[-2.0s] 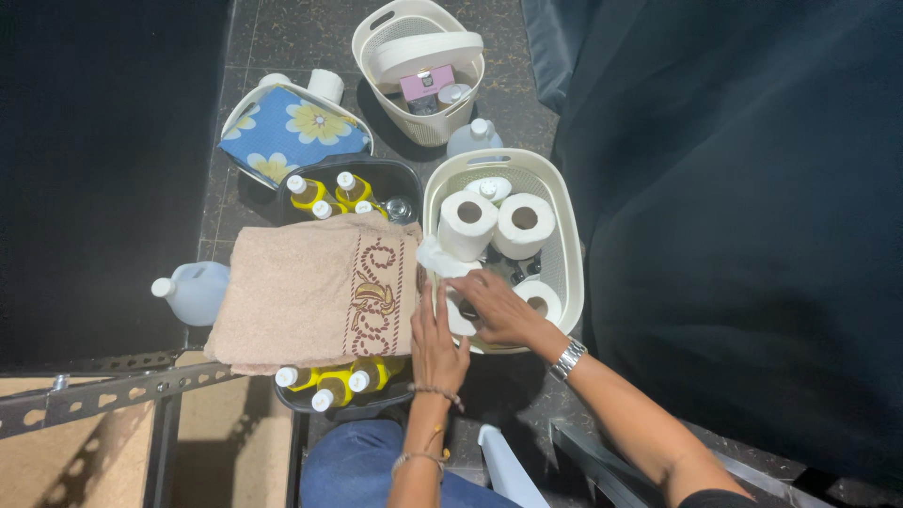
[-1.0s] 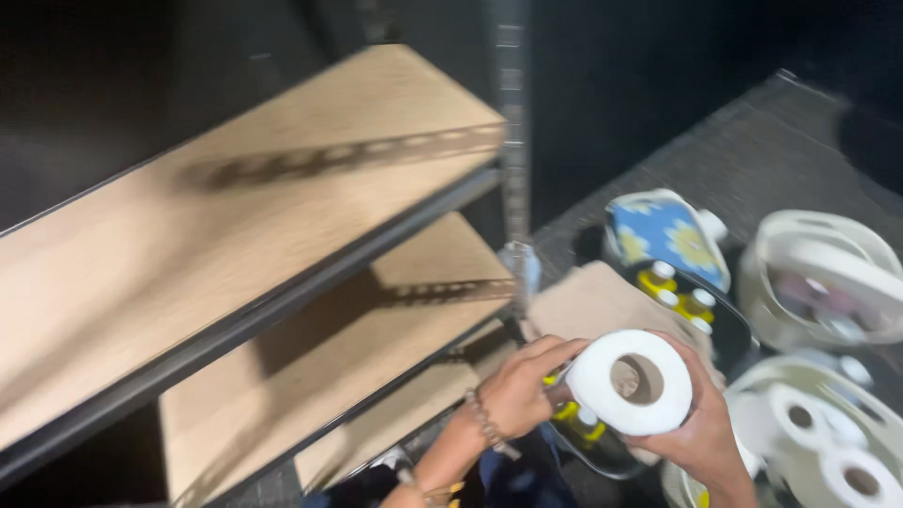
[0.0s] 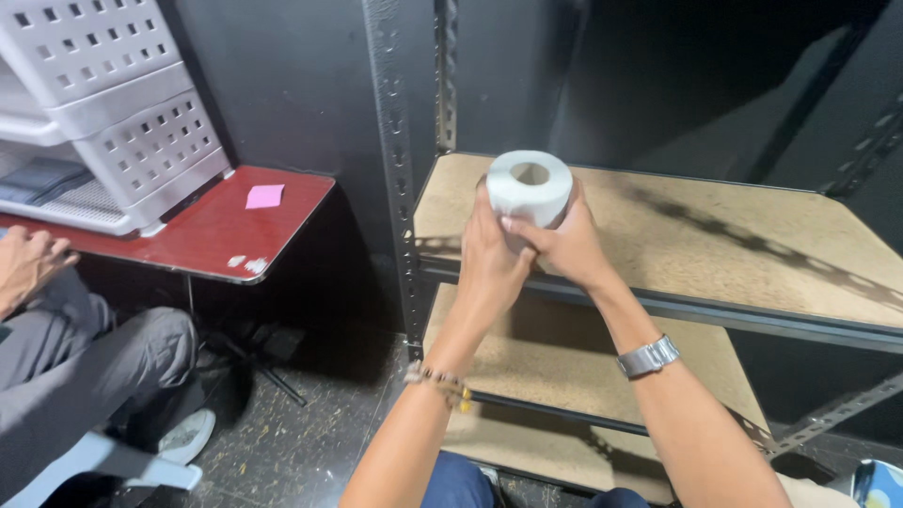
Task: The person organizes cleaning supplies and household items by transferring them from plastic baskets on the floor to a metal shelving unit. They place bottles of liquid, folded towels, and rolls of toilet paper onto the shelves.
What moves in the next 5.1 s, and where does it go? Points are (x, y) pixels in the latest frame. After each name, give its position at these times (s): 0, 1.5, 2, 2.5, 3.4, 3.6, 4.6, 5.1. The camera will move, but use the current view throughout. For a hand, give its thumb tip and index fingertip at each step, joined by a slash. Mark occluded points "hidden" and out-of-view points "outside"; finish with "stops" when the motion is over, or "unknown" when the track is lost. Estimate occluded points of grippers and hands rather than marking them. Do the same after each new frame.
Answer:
white toilet paper roll: (529, 188) (475, 142) hidden hidden hidden hidden hidden (488, 155)
white toilet paper roll: outside outside outside outside outside outside outside (649, 413)
left hand: (537, 250)/(491, 181) (479, 185)/(440, 138) (643, 419)/(652, 421) outside outside outside outside (649, 464)/(615, 386)
right hand: (497, 230)/(545, 175) (511, 178)/(531, 148) outside outside outside outside outside (621, 465)/(674, 386)

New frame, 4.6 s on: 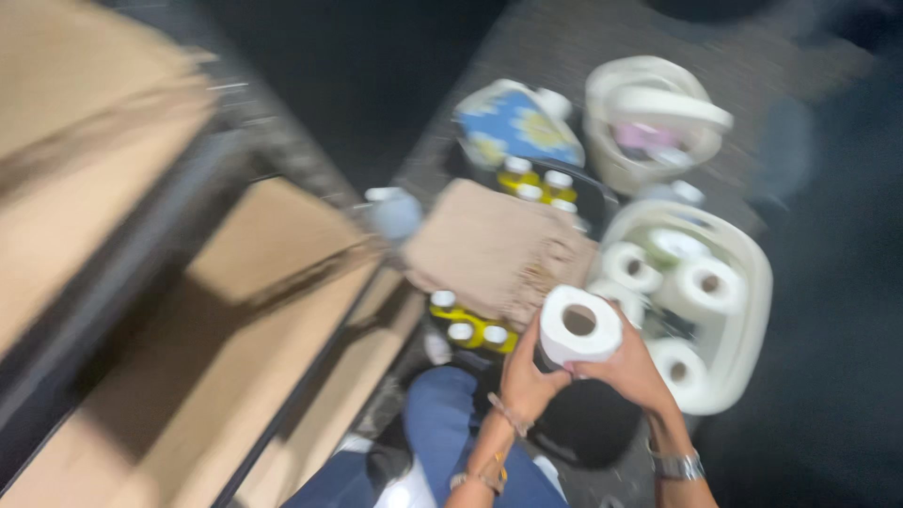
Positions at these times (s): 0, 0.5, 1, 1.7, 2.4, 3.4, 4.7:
white toilet paper roll: (578, 327) outside outside outside outside outside hidden
left hand: (575, 382)/(544, 316) outside outside outside outside unknown
right hand: (567, 378)/(592, 310) outside/(77, 499) outside outside outside outside (629, 351)/(670, 300)

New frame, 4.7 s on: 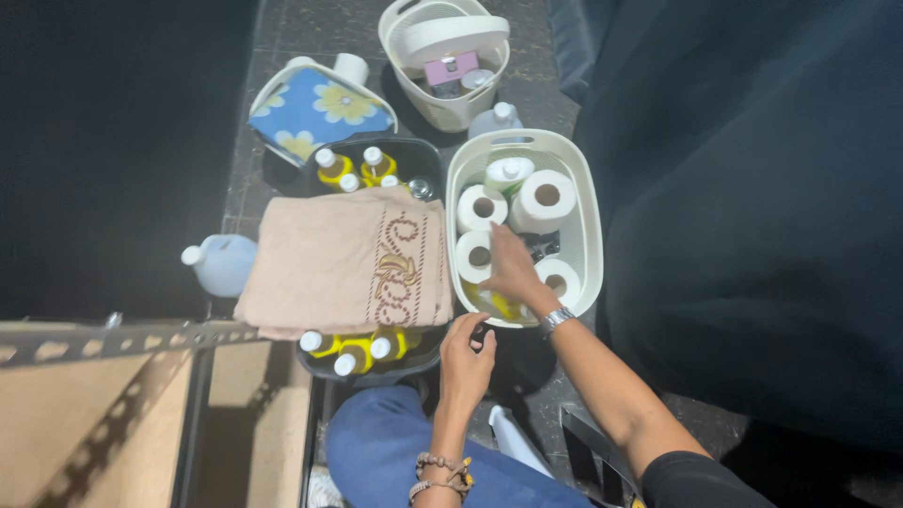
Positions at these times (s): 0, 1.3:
white toilet paper roll: (477, 257) (499, 279)
left hand: (490, 340)/(489, 323) (503, 324)/(460, 279)
right hand: (477, 291)/(487, 226) (510, 323)/(507, 253)

